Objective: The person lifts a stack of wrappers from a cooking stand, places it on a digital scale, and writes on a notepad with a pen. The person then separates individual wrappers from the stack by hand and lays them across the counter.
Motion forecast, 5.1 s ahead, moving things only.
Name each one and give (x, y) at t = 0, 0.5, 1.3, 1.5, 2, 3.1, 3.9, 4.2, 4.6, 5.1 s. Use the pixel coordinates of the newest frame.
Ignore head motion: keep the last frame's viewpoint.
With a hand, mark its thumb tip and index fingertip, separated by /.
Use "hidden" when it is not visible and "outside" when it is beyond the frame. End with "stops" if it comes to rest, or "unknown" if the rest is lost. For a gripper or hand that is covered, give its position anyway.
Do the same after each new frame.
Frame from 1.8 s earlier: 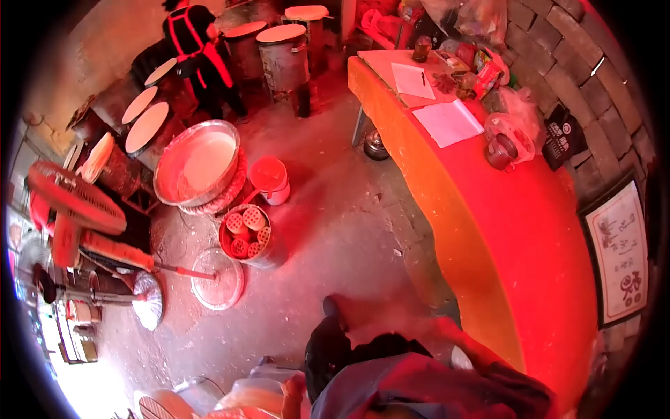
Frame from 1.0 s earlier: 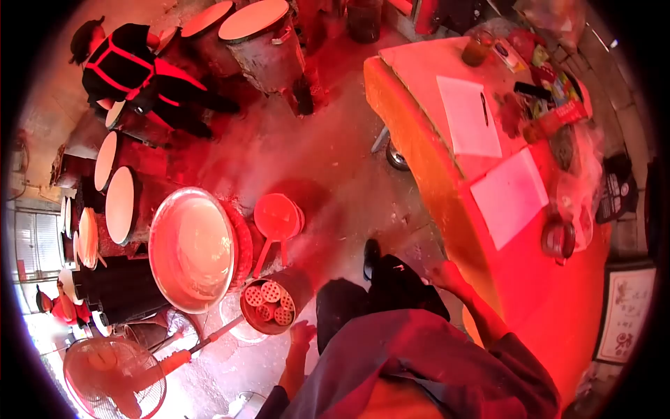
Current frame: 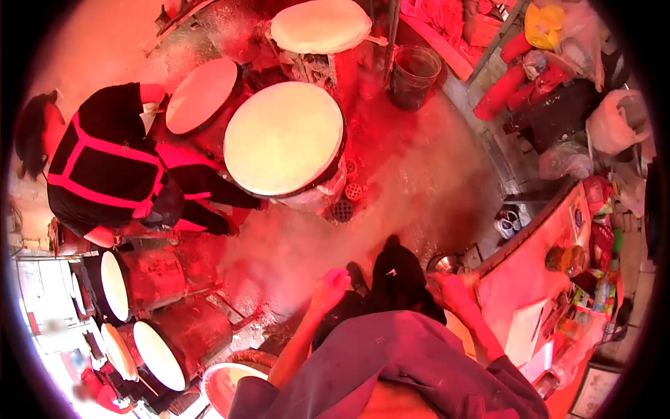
stack of round pale wrappers: (320, 26) (320, 26) (320, 26) (318, 27) (316, 35) (322, 31) (354, 224) (368, 296) (386, 378) outside
flat wooden stick: (377, 40) (377, 40) (368, 18) (365, 14) (376, 33) (376, 33) hidden hidden hidden hidden
left hand: (345, 278)/(341, 273) (394, 172)/(390, 171) (335, 37)/(349, 40) (321, 35)/(336, 35) (303, 26)/(313, 25) (305, 23)/(299, 27) (424, 285)/(405, 290) (422, 348)/(411, 350) (441, 391)/(434, 385) outside
right hand: (429, 287)/(431, 277) (455, 161)/(455, 161) (373, 19)/(376, 23) (370, 12)/(374, 16) (367, 4)/(356, 16) (355, 0)/(349, 3) (329, 173)/(317, 188) (317, 300)/(315, 306) (341, 405)/(342, 403) outside

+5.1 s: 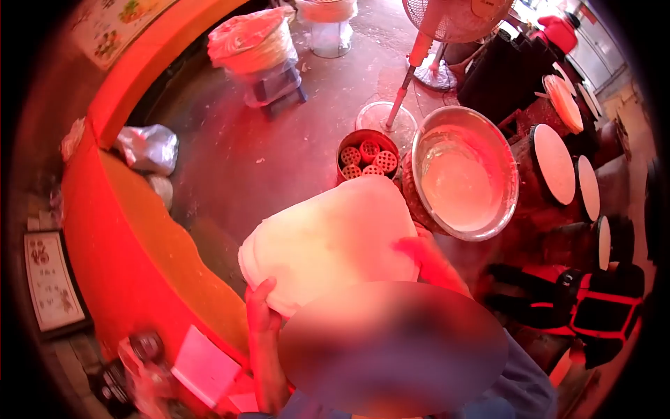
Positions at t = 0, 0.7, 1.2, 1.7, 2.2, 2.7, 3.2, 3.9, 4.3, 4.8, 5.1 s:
stack of round pale wrappers: (330, 244) (287, 51) (328, 4) outside (440, 0) (478, 15) (502, 24) (510, 22) (534, 26) (574, 75) (569, 89)
left hand: (271, 278)/(266, 260) (237, 62)/(244, 68) outside outside outside (475, 6)/(478, 14) (499, 16)/(502, 24) (508, 15)/(510, 23) (529, 18)/(532, 25) (569, 59)/(570, 64) (552, 69)/(551, 72)
right hand: (398, 239)/(389, 232) (323, 46)/(320, 50) (355, 13)/(354, 19) (403, 3)/(404, 9) (447, 7)/(451, 14) (481, 17)/(484, 26) (506, 27)/(509, 34) (515, 23)/(518, 30) (542, 30)/(546, 38) (589, 93)/(588, 98) (572, 113)/(572, 121)

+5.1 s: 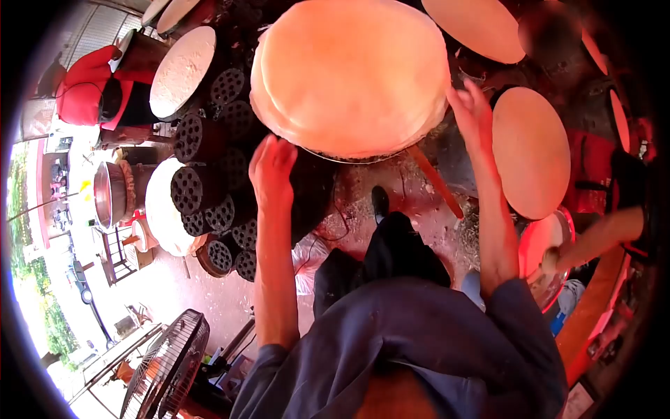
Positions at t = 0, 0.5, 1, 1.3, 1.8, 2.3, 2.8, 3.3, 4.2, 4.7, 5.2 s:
stack of round pale wrappers: (353, 73) (353, 73) (351, 78) (352, 69) (352, 63) (344, 66) (341, 69) (347, 80) (334, 250) (321, 336) (275, 391)
long wooden stick: (435, 181) (430, 161) (433, 179) (433, 179) (433, 179) (433, 179) (433, 179) (433, 179) (433, 179) (433, 179) hidden
left hand: (274, 144)/(275, 136) (335, 167)/(360, 162) (289, 147)/(334, 129) (285, 136)/(327, 112) (266, 116)/(295, 97) (247, 107)/(263, 87) (241, 104)/(257, 83) (261, 101)/(253, 92) (290, 298)/(281, 288) (295, 372)/(300, 358) unknown
right hand: (451, 91)/(455, 87) (440, 175)/(445, 173) (438, 153)/(437, 157) (455, 98)/(418, 110) (466, 71)/(419, 70) (456, 45)/(421, 47) (449, 40)/(420, 38) unknown

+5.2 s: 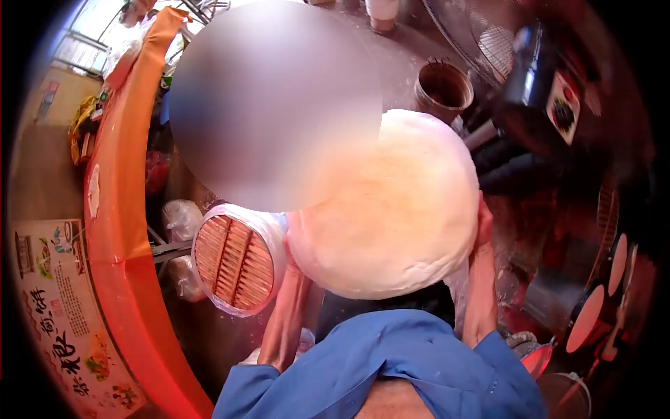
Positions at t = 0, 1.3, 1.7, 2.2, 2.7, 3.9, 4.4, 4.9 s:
stack of round pale wrappers: (383, 204) outside outside outside outside stops
right hand: (479, 192)/(454, 186) outside outside outside outside outside outside outside

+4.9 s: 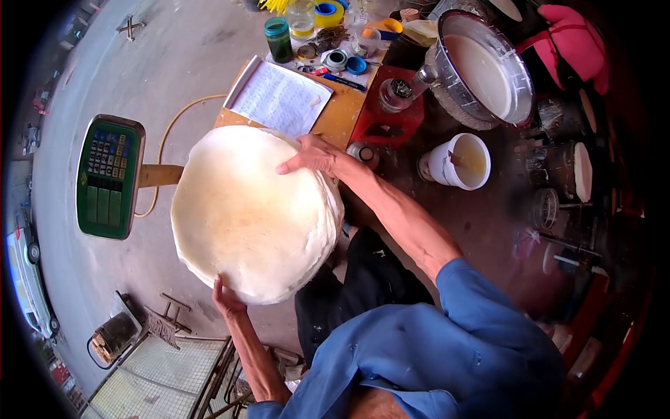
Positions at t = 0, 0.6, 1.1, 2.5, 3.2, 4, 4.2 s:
stack of round pale wrappers: (256, 214) (376, 272) (521, 322) (588, 317) (592, 321) (587, 342) (580, 354)
left hand: (219, 276)/(222, 264) (276, 285)/(282, 266) (512, 292)/(505, 281) (595, 301)/(591, 300) (599, 308)/(597, 308) (590, 330)/(588, 331) (582, 342)/(581, 342)
right hand: (283, 173)/(282, 158) (419, 269)/(413, 247) (523, 333)/(522, 324) (582, 328)/(579, 327) (588, 330)/(587, 329) (582, 349)/(580, 349) (574, 361)/(572, 362)

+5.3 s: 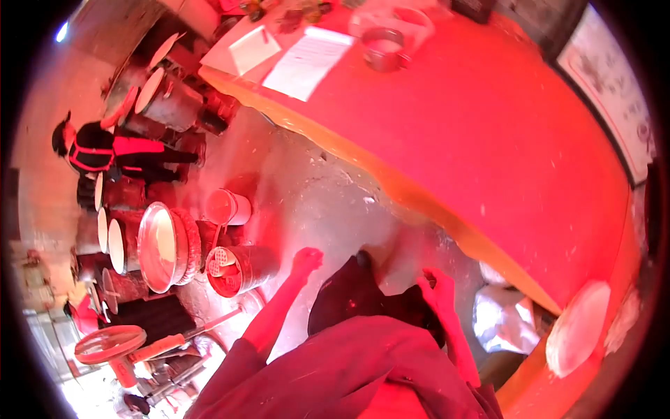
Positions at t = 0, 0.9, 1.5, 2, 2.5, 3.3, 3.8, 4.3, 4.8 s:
black pen: (264, 37) (264, 37) (247, 30) (246, 41) (247, 42) (250, 41) (251, 40) (259, 41) (259, 41)
left hand: (322, 253)/(322, 252) (236, 98)/(231, 93) (249, 63)/(242, 60) (249, 63)/(244, 63) (248, 63)/(244, 62) (249, 64)/(244, 62) (250, 64)/(244, 62) (250, 63)/(242, 59) (235, 73)/(239, 67)
right hand: (422, 280)/(427, 271) (260, 41)/(263, 37) (240, 39)/(241, 37) (238, 48)/(239, 47) (239, 49)/(239, 48) (239, 49)/(239, 47) (240, 47)/(239, 45) (256, 43)/(261, 36) (290, 157)/(302, 153)

